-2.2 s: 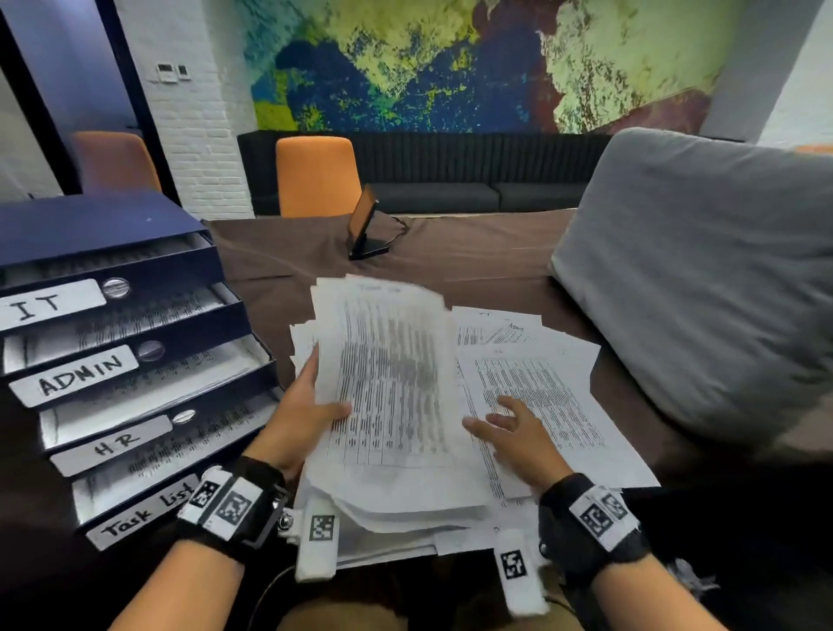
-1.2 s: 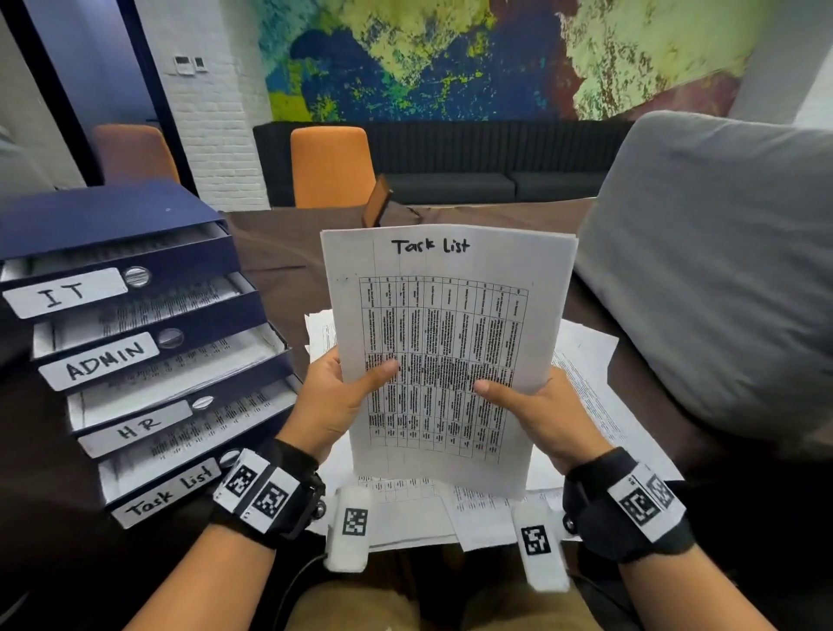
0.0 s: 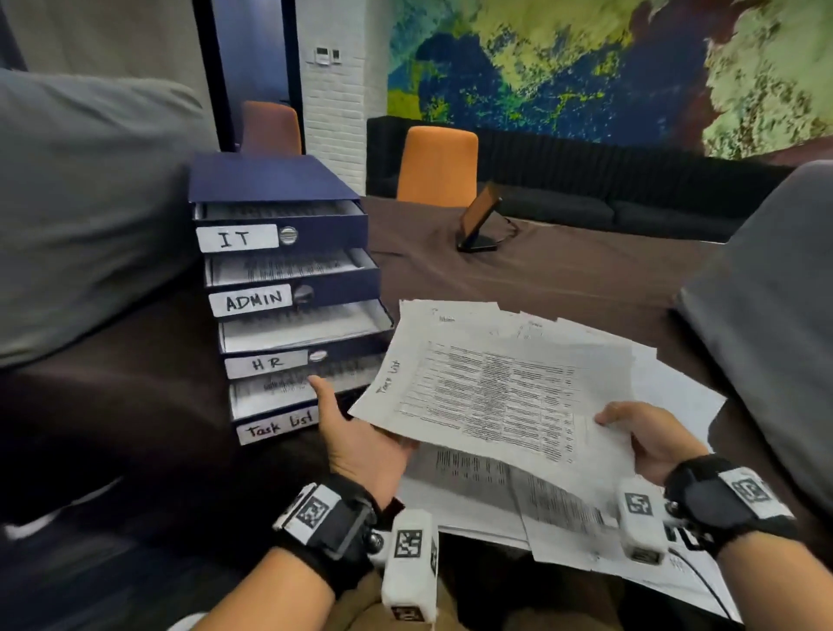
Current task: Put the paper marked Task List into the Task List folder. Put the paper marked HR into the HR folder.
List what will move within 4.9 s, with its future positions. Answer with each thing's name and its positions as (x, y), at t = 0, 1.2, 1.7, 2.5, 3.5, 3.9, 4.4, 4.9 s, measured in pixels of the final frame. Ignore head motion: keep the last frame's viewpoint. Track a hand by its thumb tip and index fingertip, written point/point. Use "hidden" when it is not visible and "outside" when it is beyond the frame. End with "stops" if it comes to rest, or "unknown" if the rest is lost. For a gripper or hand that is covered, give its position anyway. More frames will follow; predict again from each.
Task List paper stack: (495, 397) (348, 385) (343, 389) stops
HR paper stack: (566, 507) (566, 507) (566, 507) (635, 436) (455, 424) (487, 441) (454, 418) (383, 335)
left hand: (319, 368)/(407, 364) (359, 408)/(368, 408) (413, 397)/(416, 396) (476, 427)/(476, 435) (405, 431)/(409, 422) (438, 399)/(451, 419) (398, 427)/(411, 418) (391, 387)/(386, 410)
right hand: (589, 424)/(587, 419) (446, 385)/(443, 406) (497, 395)/(497, 407) (594, 453)/(598, 474) (574, 481)/(578, 481) (507, 436)/(517, 459) (535, 441)/(548, 435) (529, 465)/(570, 448)

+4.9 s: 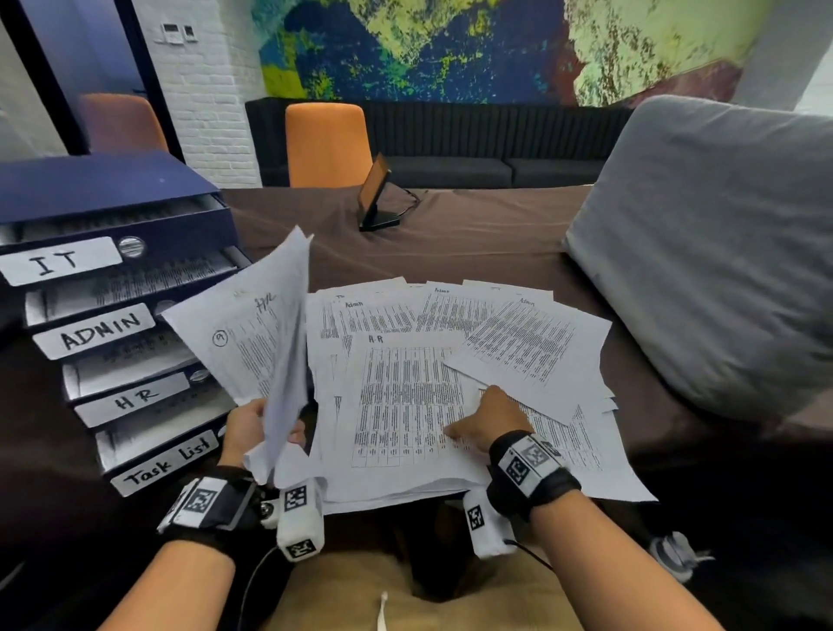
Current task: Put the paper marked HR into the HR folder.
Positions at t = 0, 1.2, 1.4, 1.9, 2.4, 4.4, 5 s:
HR paper stack: (258, 338) (419, 341) (428, 284) (444, 284) (452, 314) (306, 335) (208, 347)
left hand: (289, 389)/(286, 415) (381, 352)/(371, 342) (384, 316)/(377, 295) (403, 254)/(404, 270) (418, 299)/(412, 281) (117, 367)/(224, 307) (252, 364)/(252, 361)
right hand: (447, 429)/(484, 402) (468, 336)/(464, 323) (485, 304)/(485, 277) (486, 272)/(482, 262) (489, 309)/(491, 285) (406, 337)/(391, 328) (320, 325)/(325, 350)

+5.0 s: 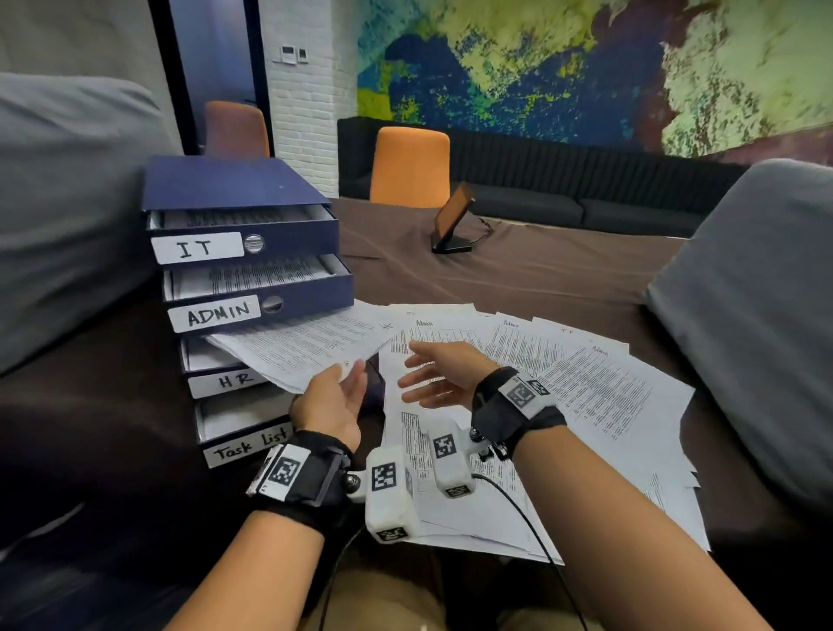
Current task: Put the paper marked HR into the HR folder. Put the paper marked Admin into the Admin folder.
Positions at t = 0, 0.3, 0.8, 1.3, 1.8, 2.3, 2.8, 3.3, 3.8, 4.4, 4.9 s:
HR paper stack: (306, 345) (297, 341) (288, 343) (274, 342) stops
Admin paper stack: (599, 393) (599, 393) (599, 393) (599, 393) (599, 393) (599, 393) (599, 393) (599, 393) (573, 402) (446, 436) (439, 431)
left hand: (340, 368)/(340, 364) (309, 358)/(303, 370) (269, 362)/(269, 362) (209, 361)/(207, 368) (334, 368)/(325, 348) (292, 370)/(269, 362) (325, 356)/(321, 344) (473, 453)/(475, 445) (453, 460)/(453, 455) (412, 420)/(421, 439) (396, 447)/(401, 443)
right hand: (408, 342)/(406, 366) (421, 360)/(419, 383) (430, 374)/(430, 392) (427, 389)/(429, 402) (419, 395)/(421, 405) (300, 373)/(306, 341) (363, 360)/(372, 351) (594, 465)/(591, 456) (561, 471)/(570, 463) (481, 511)/(472, 509) (555, 402)/(580, 418)

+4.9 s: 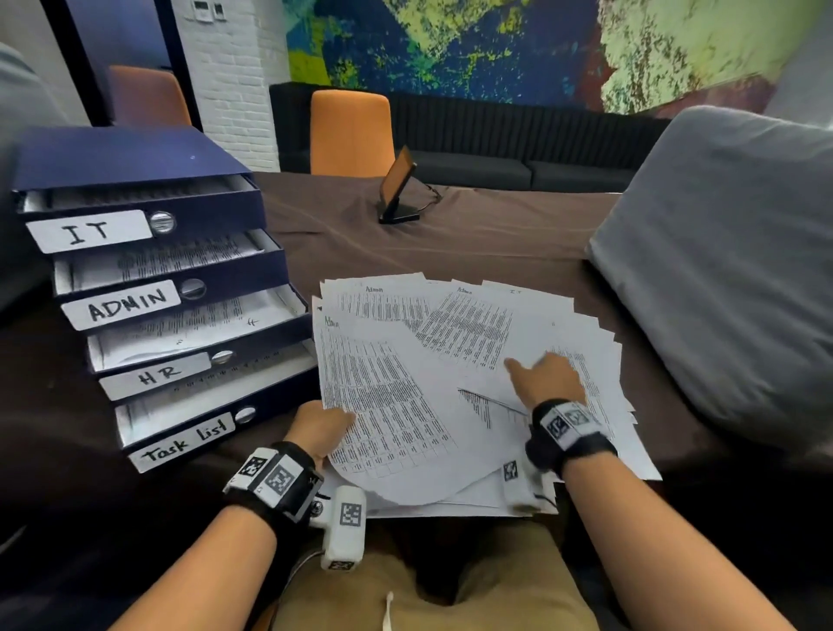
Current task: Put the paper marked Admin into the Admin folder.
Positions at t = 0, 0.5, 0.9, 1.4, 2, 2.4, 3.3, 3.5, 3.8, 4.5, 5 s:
Admin paper stack: (391, 403) (392, 404) (396, 410) (393, 415) (391, 413) (402, 394) (390, 400) (402, 399) (401, 400) (407, 401) (412, 344)
left hand: (348, 424)/(354, 419) (351, 422)/(355, 414) (351, 420)/(356, 414) (351, 421)/(358, 418) (336, 398)/(347, 411) (349, 422)/(354, 414) (344, 423)/(346, 422) (350, 420)/(362, 421) (347, 416)/(354, 417) (366, 419)/(368, 413) (358, 366)/(369, 349)
right hand: (503, 361)/(528, 373) (517, 386)/(526, 381) (579, 415)/(573, 422) (609, 409)/(597, 424) (550, 404)/(542, 402) (497, 363)/(503, 381) (522, 398)/(531, 399) (554, 414)/(559, 416) (609, 392)/(599, 391) (477, 436)/(470, 429) (473, 407)/(480, 399)

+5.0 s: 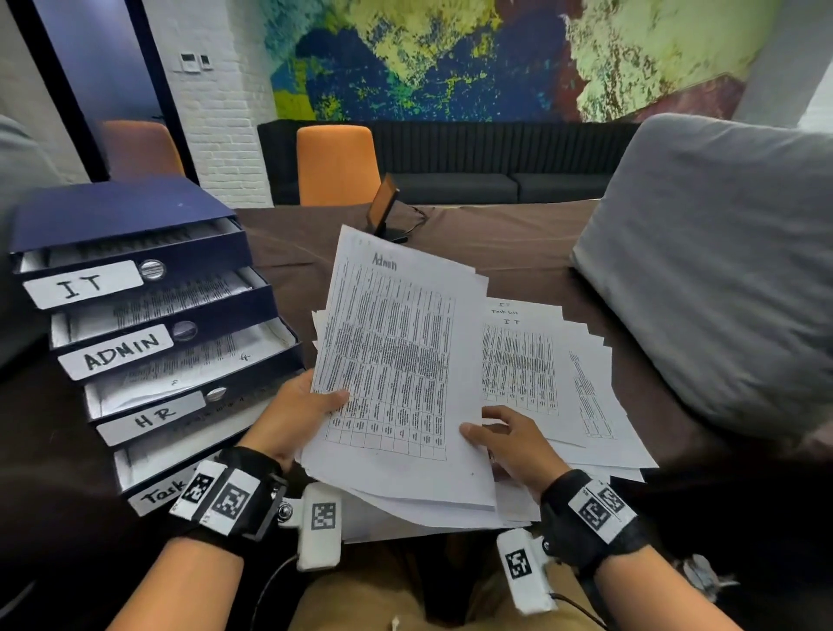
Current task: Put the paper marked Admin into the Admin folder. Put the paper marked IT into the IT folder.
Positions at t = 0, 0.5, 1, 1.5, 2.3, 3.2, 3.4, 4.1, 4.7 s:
Admin paper stack: (397, 367) (427, 285) (444, 334) (446, 315) (374, 351) (255, 283) (183, 308) (158, 306) (158, 306)
left hand: (346, 393)/(356, 375) (371, 342)/(376, 328) (400, 290)/(398, 275) (406, 263)/(401, 249) (277, 328)/(307, 315) (85, 306)/(188, 291) (82, 308)/(172, 291) (175, 310)/(172, 301) (389, 378)/(394, 379)
right hand: (462, 424)/(470, 415) (484, 346)/(476, 336) (481, 319)/(482, 299) (485, 297)/(483, 274) (455, 384)/(446, 374) (329, 289)/(309, 275) (264, 266)/(268, 303) (335, 351)/(335, 367) (465, 447)/(499, 404)

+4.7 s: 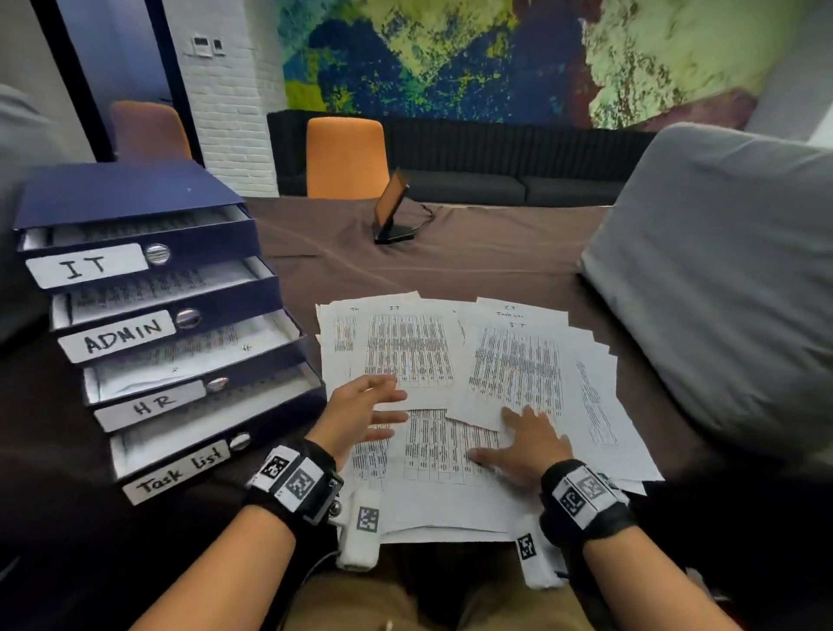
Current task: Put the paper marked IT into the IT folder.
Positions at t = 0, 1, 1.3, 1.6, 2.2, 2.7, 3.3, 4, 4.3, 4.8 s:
IT paper stack: (514, 371) (391, 413) (395, 412) (392, 414) (398, 411) (393, 414) (427, 436) (424, 433) (423, 437) (401, 408)
left hand: (394, 377)/(398, 378) (339, 437)/(345, 430) (344, 434)/(350, 426) (346, 418)/(356, 422) (348, 437)/(359, 428) (345, 437)/(359, 427) (365, 439)/(369, 437) (357, 439)/(367, 435) (354, 417)/(361, 426) (338, 444)/(348, 430)
right hand: (466, 450)/(503, 408) (467, 393)/(507, 376) (506, 427)/(514, 417) (469, 412)/(472, 428) (475, 366)/(480, 381) (459, 394)/(469, 388) (531, 453)/(522, 455) (627, 403)/(616, 403) (526, 418)/(519, 422) (530, 395)/(523, 408)

